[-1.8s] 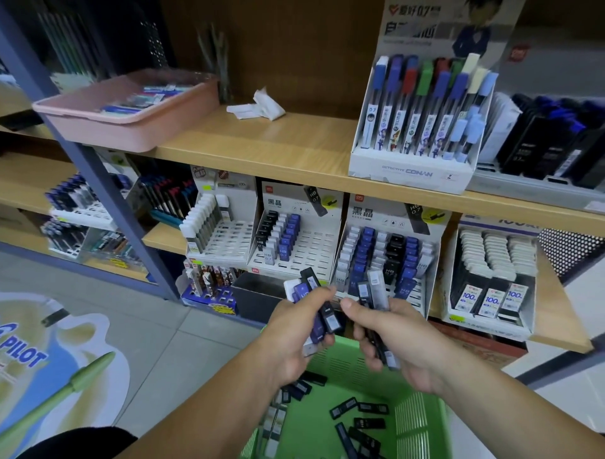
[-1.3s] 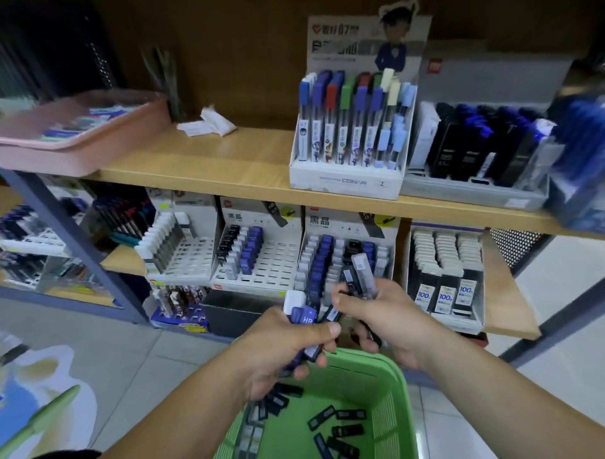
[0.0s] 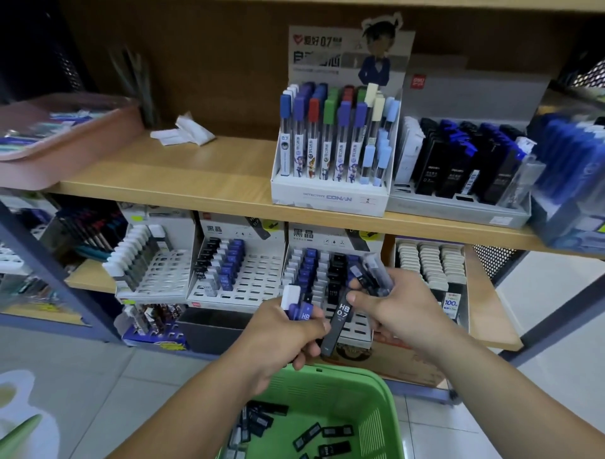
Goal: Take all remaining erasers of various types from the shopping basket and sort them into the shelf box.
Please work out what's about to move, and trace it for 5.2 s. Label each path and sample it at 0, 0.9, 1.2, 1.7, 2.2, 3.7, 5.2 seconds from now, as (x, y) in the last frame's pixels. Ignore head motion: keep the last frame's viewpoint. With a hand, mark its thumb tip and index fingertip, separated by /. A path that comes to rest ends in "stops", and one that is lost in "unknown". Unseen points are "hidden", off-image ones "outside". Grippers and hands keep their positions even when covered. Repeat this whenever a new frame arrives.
white-capped clear case: (290, 298) (276, 301) (278, 302) (295, 303) (302, 290) (299, 319) (319, 299)
translucent grey case: (378, 272) (352, 267) (338, 276) (363, 267) (355, 314) (346, 315) (372, 278)
black HB case: (337, 322) (336, 292) stops
blue HB case: (301, 313) (286, 313) (289, 314) (304, 314) (314, 300) (307, 331) (328, 313)
black case with white label: (363, 278) (347, 271) (346, 279) (349, 287) (350, 340) (386, 287) (386, 263)
left hand: (325, 328)/(318, 320) (317, 332)/(315, 323) (317, 332)/(316, 324) (333, 316)/(322, 325) (343, 297)/(340, 305) (335, 335)/(319, 343) (362, 326)/(346, 320)
right hand: (350, 293)/(355, 289) (341, 282)/(342, 274) (333, 290)/(341, 291) (327, 290)/(339, 303) (337, 363)/(330, 355) (369, 297)/(370, 295) (380, 271)/(384, 278)

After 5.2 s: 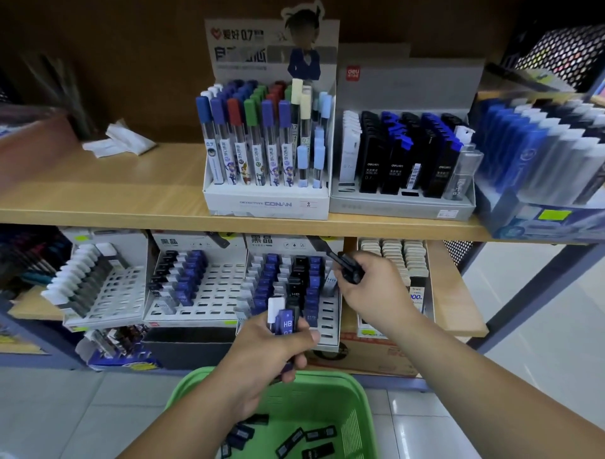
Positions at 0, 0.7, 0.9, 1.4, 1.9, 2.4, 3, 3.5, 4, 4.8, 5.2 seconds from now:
white-capped clear case: (275, 309) (267, 308) (269, 309) (257, 295) (271, 304) (266, 305) (282, 315) (242, 306) (152, 320) (119, 255) (125, 257)
translucent grey case: (331, 281) (328, 286) (327, 289) (325, 293) (325, 293) (325, 293) hidden hidden hidden hidden hidden
blue HB case: (285, 324) (274, 320) (276, 324) (268, 307) (280, 320) (272, 325) (280, 347) (216, 357) (92, 349) (65, 313) (63, 312)
black HB case: hidden hidden hidden hidden hidden hidden hidden hidden (85, 338) (54, 313) (52, 311)
black case with white label: (344, 264) (337, 271) (334, 277) (335, 330) (338, 360) (344, 334) (308, 318) (272, 289) (163, 301) (110, 236) (114, 237)
left hand: (319, 334)/(305, 328) (307, 317)/(300, 332) (310, 327)/(300, 332) (302, 298)/(299, 321) (310, 324)/(305, 336) (309, 335)/(303, 335) (315, 365)/(308, 367) (245, 376)/(228, 376) (119, 355)/(113, 358) (83, 308)/(77, 305) (81, 304)/(76, 302)
right hand: (339, 273)/(343, 280) (338, 284)/(332, 276) (330, 289)/(328, 287) (316, 334)/(317, 350) (308, 343)/(301, 363) (317, 311)/(313, 318) (283, 319)/(276, 303) (245, 278)/(246, 289) (136, 303)/(142, 295) (90, 246)/(120, 236) (97, 247)/(121, 233)

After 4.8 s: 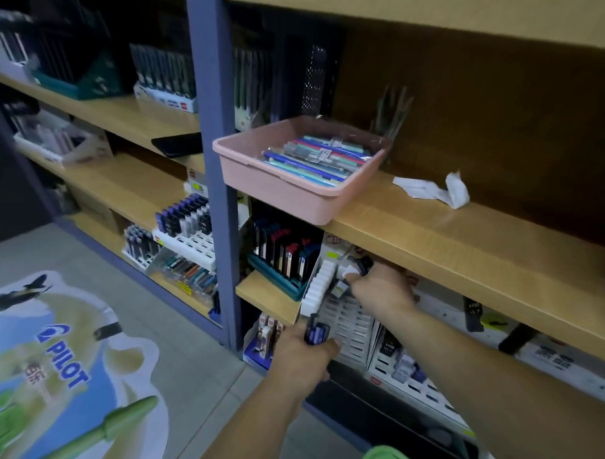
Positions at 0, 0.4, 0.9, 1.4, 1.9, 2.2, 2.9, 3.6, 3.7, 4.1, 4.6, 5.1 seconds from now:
blue HB case: (320, 333) (316, 329) (320, 321) (376, 337) (368, 352) (377, 355) (380, 349) (445, 367) (442, 371) (436, 381) (435, 386) hidden
black HB case: (311, 327) (307, 324) (307, 318) (359, 324) (351, 340) (352, 341) (351, 342) (392, 368) (393, 373) (393, 371) (391, 372) (400, 371)
blue HB case: hidden hidden hidden hidden hidden hidden hidden hidden hidden hidden (373, 376) (354, 367)
black case with white label: (362, 266) (358, 266) (349, 272) (427, 319) (416, 330) (410, 335) (399, 336) (467, 350) (465, 357) (450, 362) (442, 368) (438, 365)
left hand: (338, 337)/(333, 331) (334, 330)/(330, 325) (339, 322)/(332, 322) (399, 345)/(390, 339) (383, 363)/(356, 347) (375, 362)/(369, 357) (372, 365)/(366, 358) (414, 377)/(403, 387) (412, 381)/(401, 395) (402, 381)/(386, 380) (384, 389)/(384, 377) (387, 377)/(383, 367)
right hand: (347, 271)/(363, 268) (345, 272)/(360, 263) (338, 275)/(333, 268) (400, 337)/(402, 331) (395, 337)/(400, 335) (394, 340)/(399, 344) (388, 344)/(394, 345) (441, 355)/(447, 353) (444, 361)/(450, 359) (434, 365)/(439, 360) (430, 371)/(440, 371) (408, 369)/(413, 360)

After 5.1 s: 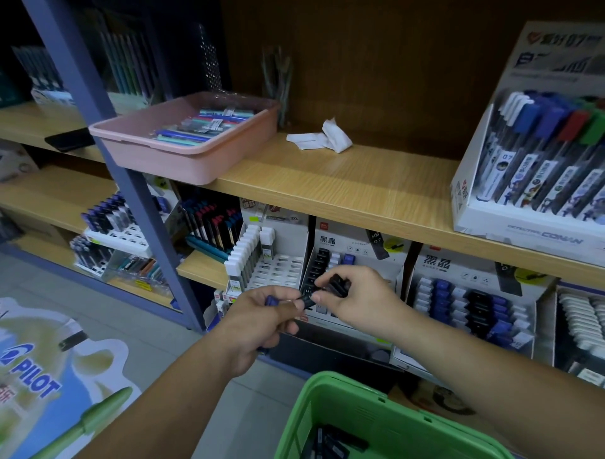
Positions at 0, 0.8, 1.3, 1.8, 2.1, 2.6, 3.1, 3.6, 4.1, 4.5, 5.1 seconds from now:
blue HB case: (270, 305) (271, 336) (274, 317) (285, 299) (321, 287) (382, 289) (380, 280) (369, 279) (367, 277) (367, 276) hidden
black case with white label: (336, 286) (322, 270) (317, 278) (327, 267) (365, 262) (411, 270) (393, 264) (374, 263) (376, 260) (378, 263) (383, 277)
left hand: (299, 307)/(298, 300) (286, 317)/(292, 311) (276, 294)/(285, 302) (286, 306)/(292, 312) (303, 290)/(316, 288) (353, 320)/(362, 313) (354, 338)/(359, 329) (345, 343)/(351, 334) (348, 348)/(354, 334) (352, 351)/(357, 335) (384, 304)/(378, 311)
right hand: (311, 295)/(315, 287) (310, 279)/(315, 278) (308, 285)/(312, 285) (309, 276)/(310, 275) (347, 275)/(340, 264) (386, 277)/(398, 281) (381, 270)/(386, 266) (367, 266)/(372, 263) (370, 262)/(370, 253) (368, 267)/(373, 268) (365, 243)/(365, 263)

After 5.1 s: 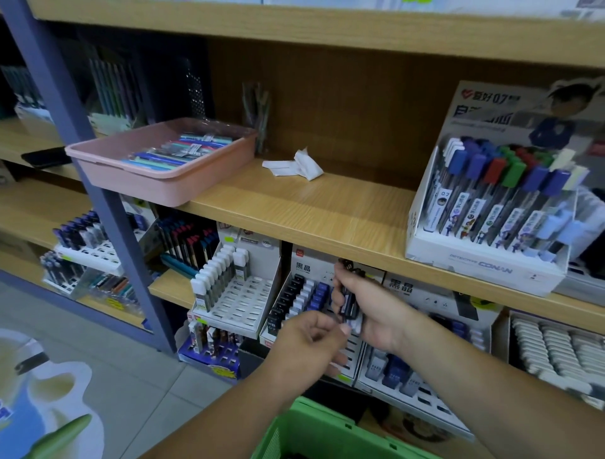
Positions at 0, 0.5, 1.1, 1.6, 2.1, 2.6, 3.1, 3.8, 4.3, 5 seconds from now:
black case with white label: (347, 301) (345, 308) (332, 309) (339, 302) (352, 299) (339, 307) (352, 304) stops
black case with white label: hidden (346, 311) (324, 312) (325, 336) (316, 338) (323, 337) (332, 339) (327, 344) (333, 329) (351, 305)
black case with white label: hidden hidden (359, 288) (372, 287) (368, 280) (353, 288) (367, 283) (357, 287) (358, 298) (370, 284)
left hand: (346, 328)/(341, 334) (358, 325)/(353, 326) (327, 322)/(330, 331) (316, 333)/(320, 342) (318, 352)/(312, 343) (322, 350)/(319, 344) (329, 347)/(323, 346) (326, 357)/(319, 351) (330, 341)/(327, 342) (327, 349)/(335, 351)
right hand: (331, 267)/(330, 287) (333, 276)/(327, 285) (331, 287)/(331, 289) (349, 294)/(348, 295) (353, 285)/(364, 276) (339, 290)/(336, 282) (354, 287)/(357, 274) (354, 290)/(348, 275) (344, 301)/(351, 300) (350, 296)/(355, 278)

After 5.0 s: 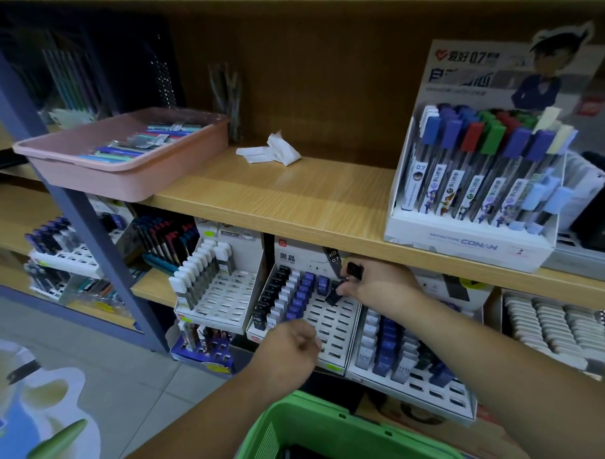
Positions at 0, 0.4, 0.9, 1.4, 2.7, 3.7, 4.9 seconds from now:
black case with white label: (354, 271) (344, 273) (343, 259) (332, 296) (333, 306) (332, 305) (325, 299)
translucent grey case: hidden hidden hidden (335, 328) (305, 350) (307, 329) (295, 328)
left hand: (313, 341)/(321, 342) (309, 346)/(318, 349) (312, 340)/(317, 346) (340, 319)/(337, 313) (306, 364)/(302, 356) (303, 341)/(306, 328) (287, 337)/(287, 331)
right hand: (334, 285)/(340, 265) (328, 284)/(333, 265) (320, 256)/(325, 272) (310, 262)/(315, 298) (325, 292)/(338, 291) (343, 293)/(323, 281) (328, 284)/(327, 275)

